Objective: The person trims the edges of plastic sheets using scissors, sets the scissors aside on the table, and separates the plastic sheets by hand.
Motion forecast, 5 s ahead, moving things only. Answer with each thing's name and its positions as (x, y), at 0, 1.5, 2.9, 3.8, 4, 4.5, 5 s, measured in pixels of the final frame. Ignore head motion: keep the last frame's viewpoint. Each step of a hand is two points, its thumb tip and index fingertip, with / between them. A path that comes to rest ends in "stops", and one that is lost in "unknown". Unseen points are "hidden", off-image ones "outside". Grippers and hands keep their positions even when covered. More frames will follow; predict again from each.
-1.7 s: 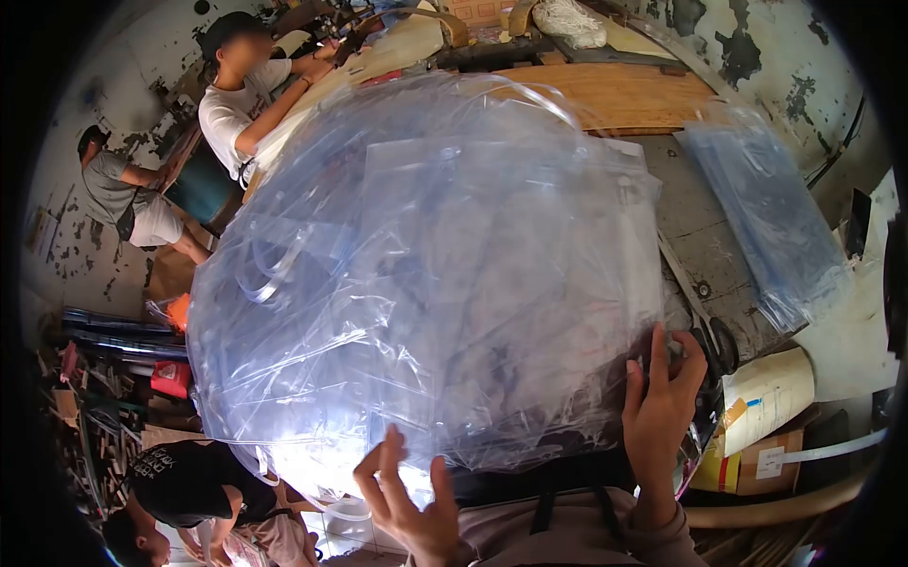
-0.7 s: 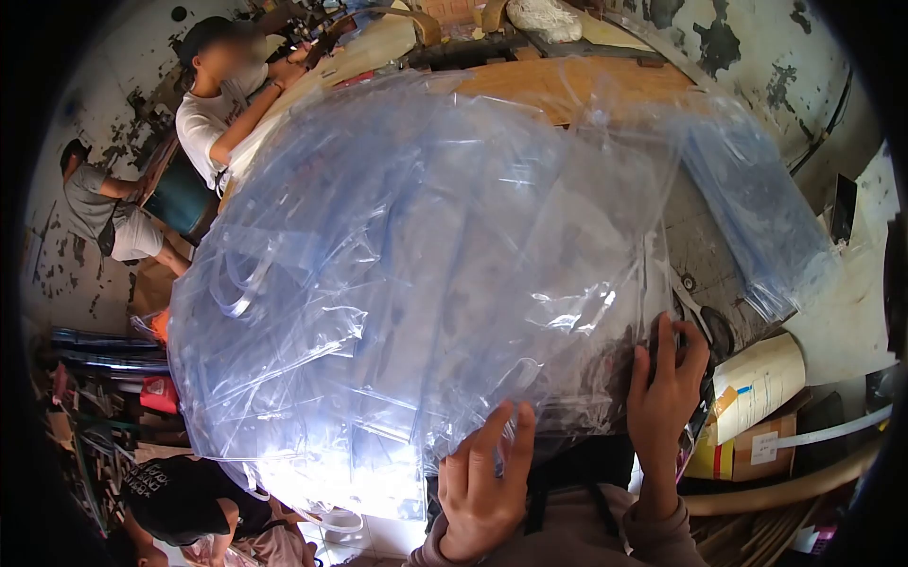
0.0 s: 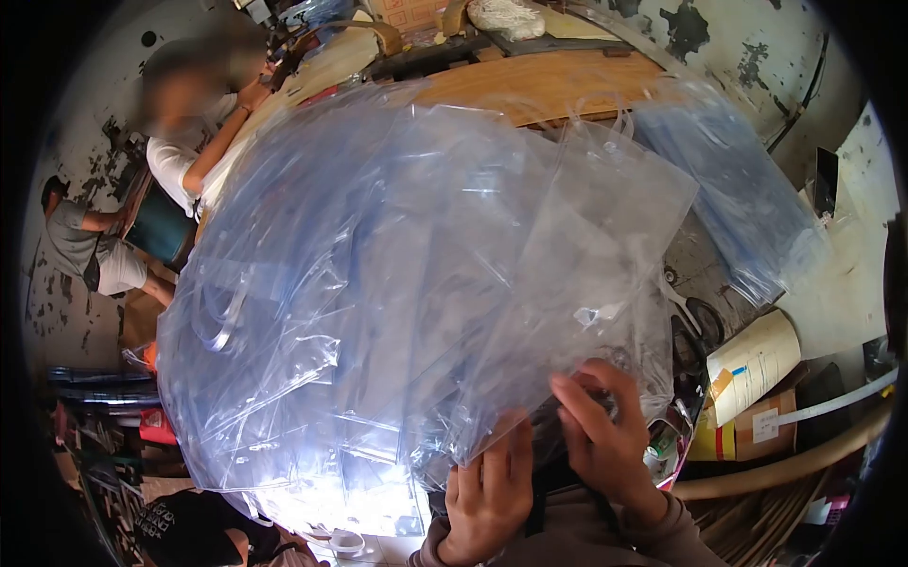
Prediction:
clear plastic bag with handles: (575, 291) (519, 290) (728, 190) stops
clear plastic bag with handles: hidden hidden hidden (287, 275) (287, 275) (276, 272) (322, 247)
left hand: (496, 450)/(518, 420) (422, 476)/(397, 447) outside/(255, 528) (507, 466)/(491, 418) (508, 469)/(496, 422) (508, 473)/(504, 430) (503, 463)/(495, 426)
right hand: (565, 411)/(561, 378) (535, 437)/(501, 405) (809, 258)/(786, 230) (430, 197)/(386, 193) (332, 201)/(306, 204) (324, 219)/(324, 217) (414, 297)/(399, 284)

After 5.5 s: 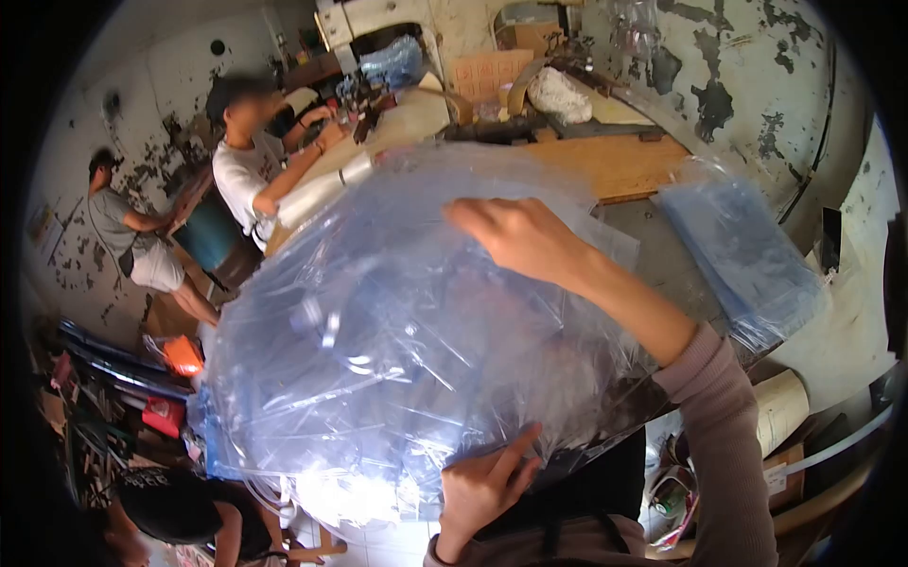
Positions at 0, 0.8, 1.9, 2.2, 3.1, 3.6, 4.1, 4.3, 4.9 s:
clear plastic bag with handles: (447, 269) (643, 270) (589, 327) (593, 330) (597, 324) (591, 329) (578, 328) (578, 328) (586, 320)
left hand: (532, 460)/(533, 427) (559, 415)/(495, 364) (627, 461)/(589, 397) (624, 458)/(606, 404) (622, 462)/(638, 426) (559, 479)/(561, 476) (524, 484)/(526, 480) (523, 483)/(528, 482) (550, 502)/(544, 493)
right hand: (474, 233)/(454, 219) (750, 242)/(748, 240) (639, 391)/(603, 389) (637, 389)/(602, 388) (634, 391)/(608, 386) (612, 394)/(603, 376) (606, 403)/(593, 373) (605, 404)/(593, 374) (609, 400)/(602, 378)

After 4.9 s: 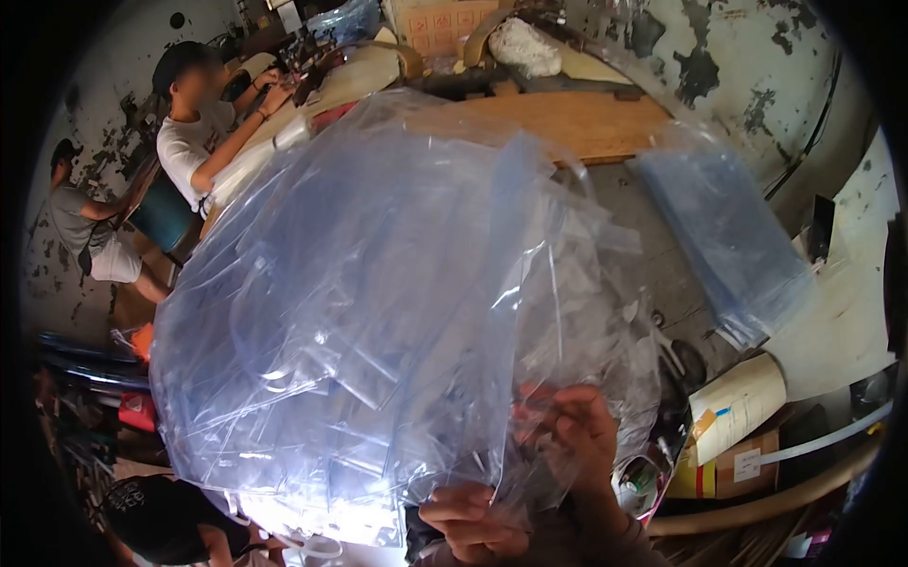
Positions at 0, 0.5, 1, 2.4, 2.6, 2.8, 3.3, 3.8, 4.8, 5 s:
clear plastic bag with handles: (539, 319) (549, 321) (571, 327) (591, 321) (583, 327) (566, 320) (441, 331) (456, 323) (469, 346) (451, 344)
left hand: (491, 533)/(484, 524) (522, 512)/(517, 525) (577, 490)/(552, 433) (587, 470)/(550, 415) (574, 514)/(524, 437) (497, 554)/(410, 447) (328, 499)/(295, 420) (493, 551)/(460, 503) (576, 491)/(544, 424) (586, 493)/(517, 417)
right hand: (564, 421)/(557, 394) (577, 425)/(554, 416) (550, 455)/(557, 413) (583, 432)/(588, 406) (573, 457)/(567, 434) (520, 534)/(497, 513) (579, 478)/(614, 430) (560, 446)/(596, 418) (597, 451)/(604, 431) (592, 452)/(599, 432)

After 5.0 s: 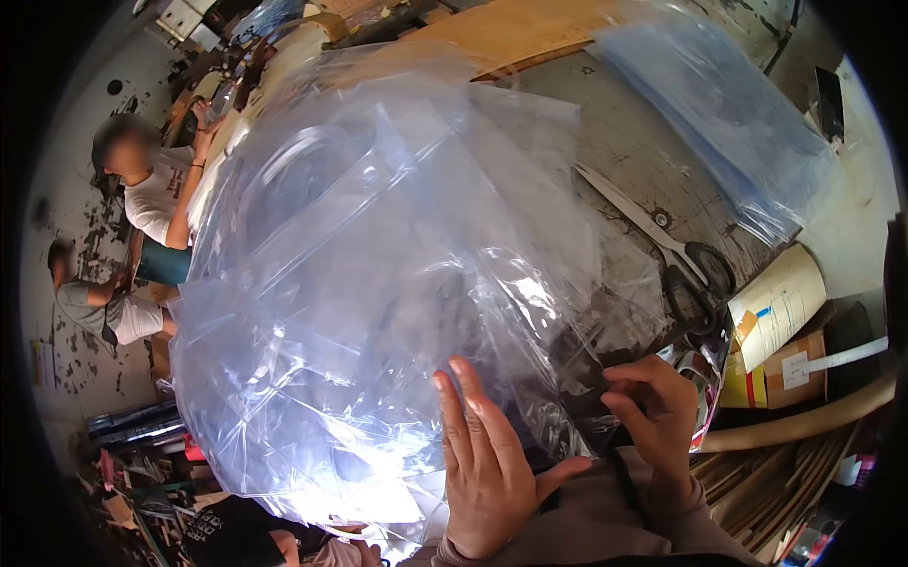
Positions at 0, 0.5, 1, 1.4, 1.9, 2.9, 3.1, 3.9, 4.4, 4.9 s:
clear plastic bag with handles: (404, 305) (406, 303) (386, 307) (392, 313) (382, 321) (408, 308) (431, 287) (428, 282) (484, 270) (479, 278)
left hand: (592, 454)/(485, 378) (584, 444)/(539, 374) (571, 442)/(543, 377) (547, 459)/(529, 399) (464, 472)/(447, 451) (488, 428)/(474, 373) (531, 435)/(540, 375) (567, 402)/(560, 345) (551, 400)/(550, 339) (561, 404)/(554, 338)
right hand: (602, 398)/(605, 374) (612, 383)/(616, 365) (599, 402)/(604, 385) (599, 381)/(601, 376) (592, 397)/(586, 382) (506, 430)/(509, 373) (551, 396)/(546, 349) (384, 510)/(379, 489) (500, 461)/(500, 425) (509, 441)/(501, 413)

